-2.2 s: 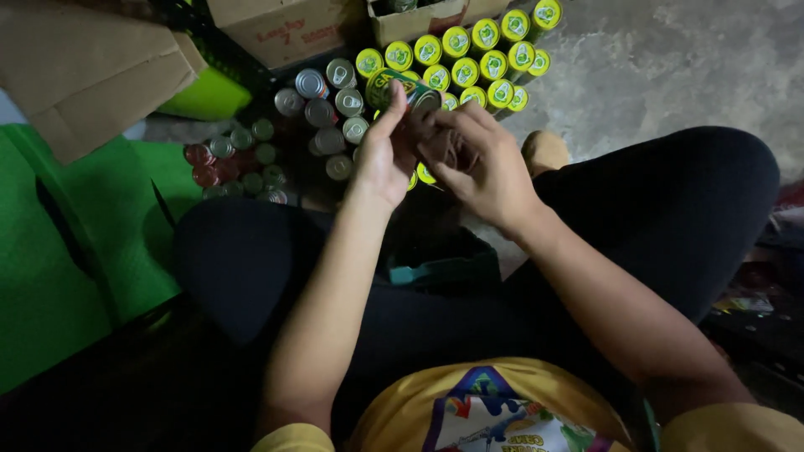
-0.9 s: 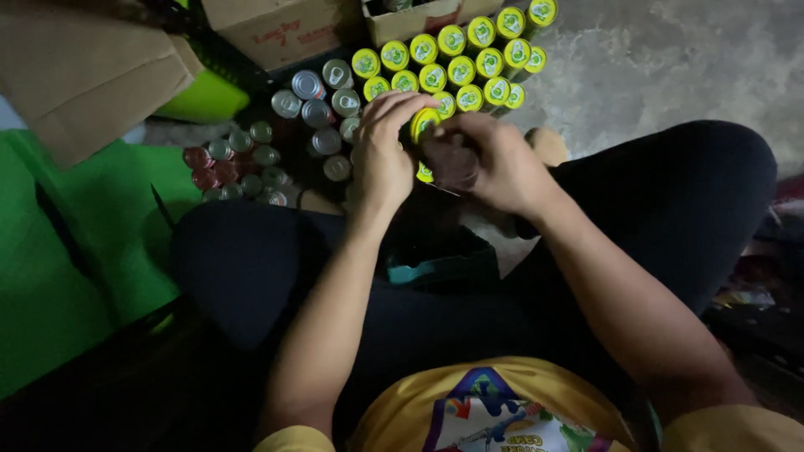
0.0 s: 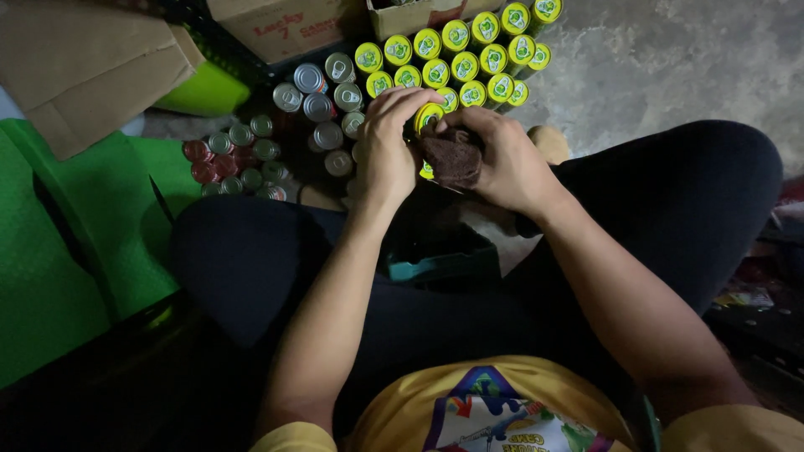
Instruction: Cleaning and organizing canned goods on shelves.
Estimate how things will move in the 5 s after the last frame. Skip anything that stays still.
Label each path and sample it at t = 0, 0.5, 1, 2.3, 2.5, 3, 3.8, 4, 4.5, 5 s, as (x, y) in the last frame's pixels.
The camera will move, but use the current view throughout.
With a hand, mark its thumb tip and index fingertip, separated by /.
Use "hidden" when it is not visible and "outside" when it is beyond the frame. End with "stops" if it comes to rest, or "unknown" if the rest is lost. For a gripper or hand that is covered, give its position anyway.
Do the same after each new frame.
green Mega sardine can with yellow lid: (417, 118) (417, 118) (418, 119) (419, 119) (419, 119) (418, 119) (418, 121) (418, 120) (415, 117) (374, 66)
dark brown cloth: (454, 157) (453, 157) (453, 157) (454, 159) (454, 158) (454, 159) (455, 159) (455, 160) (458, 156) (437, 106)
left hand: (410, 128)/(433, 95) (406, 129)/(434, 95) (404, 133)/(434, 95) (411, 128)/(436, 96) (409, 130)/(435, 96) (405, 130)/(435, 96) (412, 130)/(436, 97) (407, 133)/(435, 97) (401, 131)/(426, 89) (391, 81)/(343, 34)
right hand: (439, 171)/(442, 128) (438, 168)/(443, 129) (439, 168)/(443, 130) (438, 172)/(444, 129) (439, 171)/(445, 129) (438, 168)/(443, 130) (438, 171)/(443, 129) (438, 172)/(443, 131) (442, 170)/(446, 127) (447, 130)/(465, 76)

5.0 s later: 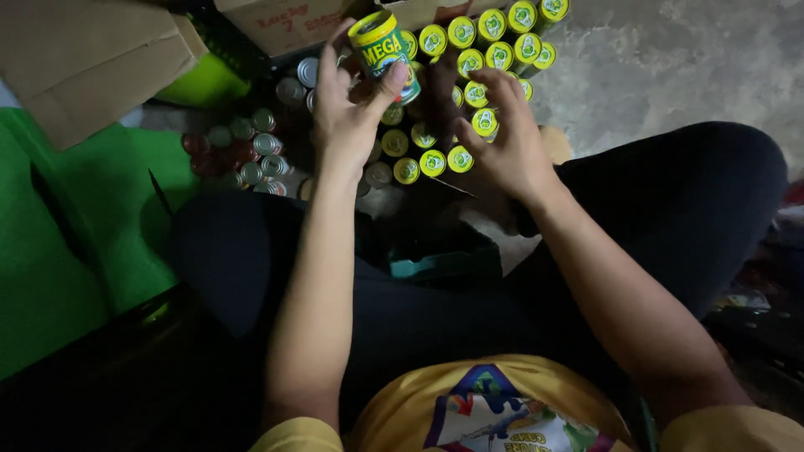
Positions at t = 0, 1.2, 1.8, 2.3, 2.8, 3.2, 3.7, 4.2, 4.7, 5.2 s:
dark brown cloth: (442, 100) (437, 106) (437, 106) (437, 106) (437, 106) (437, 106) (436, 84) (458, 114) (444, 147) (483, 120)
green Mega sardine can with yellow lid: (524, 90) (524, 90) (524, 90) (524, 90) (614, 80) (697, 34) (407, 71) (430, 108) (425, 153) (434, 150)

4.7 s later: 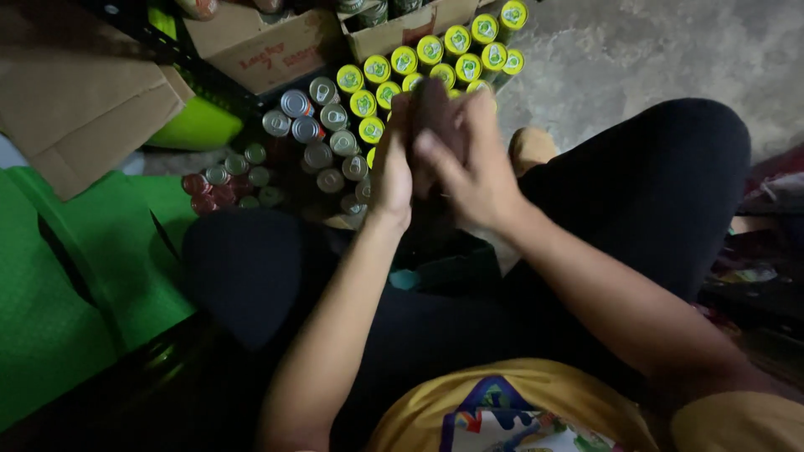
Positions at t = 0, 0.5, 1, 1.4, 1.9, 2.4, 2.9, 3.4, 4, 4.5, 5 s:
dark brown cloth: (435, 132) (468, 101) (429, 146) (422, 155) (432, 126) (453, 105) (425, 126) (426, 148) (464, 156) (460, 132) (444, 146)
green Mega sardine can with yellow lid: (412, 129) (421, 128) (416, 132) (413, 133) (403, 137) (404, 138) (384, 113) (381, 103) (371, 97) (401, 113) (412, 115)
left hand: (393, 106)/(419, 94) (384, 103)/(416, 86) (382, 102)/(424, 98) (381, 103)/(414, 103) (380, 111)/(412, 109) (360, 100)/(408, 95) (366, 99)/(402, 99) (370, 98)/(401, 97) (385, 99)/(374, 80) (400, 140)/(406, 78) (394, 139)/(414, 78)
right hand: (428, 140)/(448, 111) (448, 102)/(465, 84) (420, 161)/(442, 128) (413, 172)/(432, 138) (418, 145)/(437, 113) (433, 109)/(454, 90) (428, 158)/(418, 109) (426, 172)/(415, 132) (448, 145)/(444, 124) (449, 145)/(444, 111) (441, 157)/(434, 126)

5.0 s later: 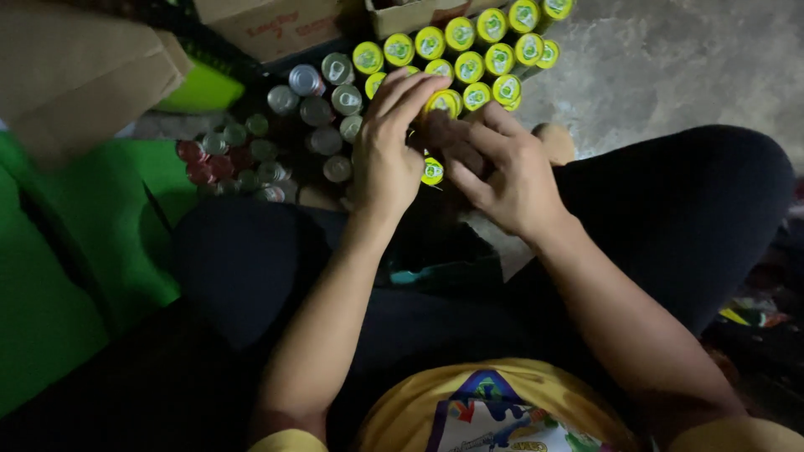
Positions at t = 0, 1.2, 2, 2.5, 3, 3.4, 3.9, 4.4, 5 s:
dark brown cloth: (455, 144) (430, 132) (430, 132) (430, 132) (430, 132) (430, 132) (430, 132) (430, 132) (406, 129)
green Mega sardine can with yellow lid: (430, 110) (404, 104) hidden hidden hidden hidden hidden hidden hidden
green Mega sardine can with yellow lid: (514, 137) (514, 137) (514, 137) (514, 137) (514, 137) (514, 137) (516, 109) (521, 155) (340, 148)
left hand: (408, 135)/(441, 74) (388, 98)/(388, 68) unknown
right hand: (457, 164)/(454, 129) (427, 135)/(432, 90) unknown

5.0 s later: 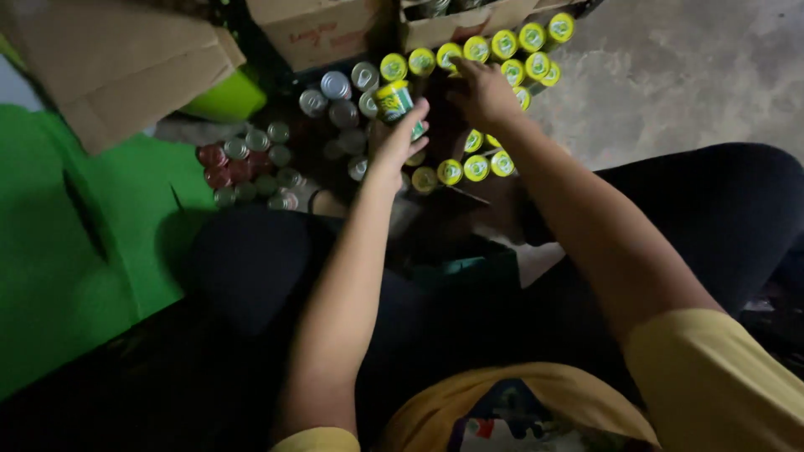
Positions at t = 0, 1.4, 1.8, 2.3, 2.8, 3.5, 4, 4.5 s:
dark brown cloth: (445, 110) (531, 180) (528, 194) (533, 184) (564, 180) (508, 154) (500, 143) (484, 129)
green Mega sardine can with yellow lid: (400, 109) (517, 181) (494, 178) (503, 196) (548, 202) (508, 126) (507, 132) (533, 121)
left hand: (427, 108)/(423, 110) (501, 188)/(502, 165) (484, 192)/(478, 167) (490, 213)/(481, 175) (517, 223)/(508, 206) (454, 99)/(491, 105) (468, 118)/(487, 119) (428, 93)/(481, 82)
right hand: (453, 91)/(458, 60) (551, 149)/(537, 144) (555, 171)/(544, 154) (544, 174)/(545, 161) (567, 155)/(564, 134) (514, 140)/(534, 109) (523, 139)/(516, 120) (544, 98)/(483, 107)

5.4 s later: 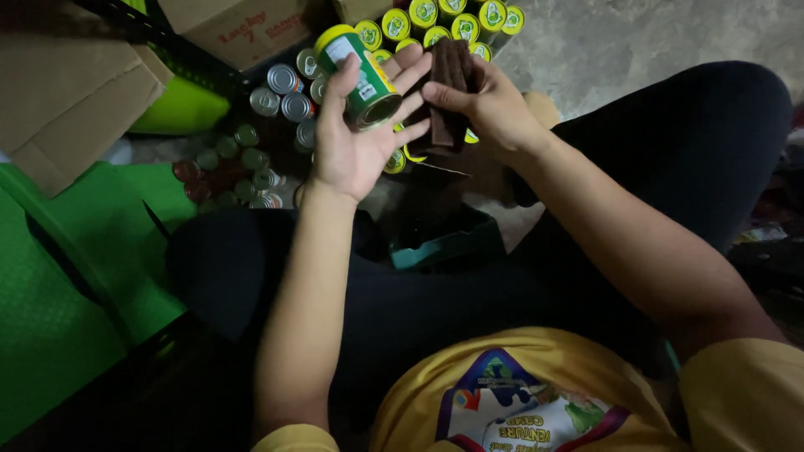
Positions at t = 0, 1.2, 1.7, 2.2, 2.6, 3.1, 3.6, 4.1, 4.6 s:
dark brown cloth: (447, 95) (452, 83) (470, 62) (410, 71) (412, 73) (432, 68) (407, 107) (382, 129) (374, 127)
green Mega sardine can with yellow lid: (358, 78) (402, 94) (409, 107) (398, 110) (404, 112) (405, 109) (393, 105) (380, 87) (353, 91)
left hand: (348, 66)/(413, 52) (414, 97)/(440, 82) (433, 122)/(450, 97) (359, 73)/(404, 54) (364, 80)/(409, 68) (350, 67)/(414, 52) (368, 71)/(413, 67) (346, 66)/(394, 84) (320, 77)/(377, 87)
right hand: (430, 88)/(432, 61) (484, 33)/(438, 49) (498, 34)/(464, 41) (400, 99)/(406, 72) (413, 100)/(404, 65) (429, 98)/(426, 65) (419, 126)/(410, 87) (408, 147)/(393, 107) (398, 152)/(379, 108)

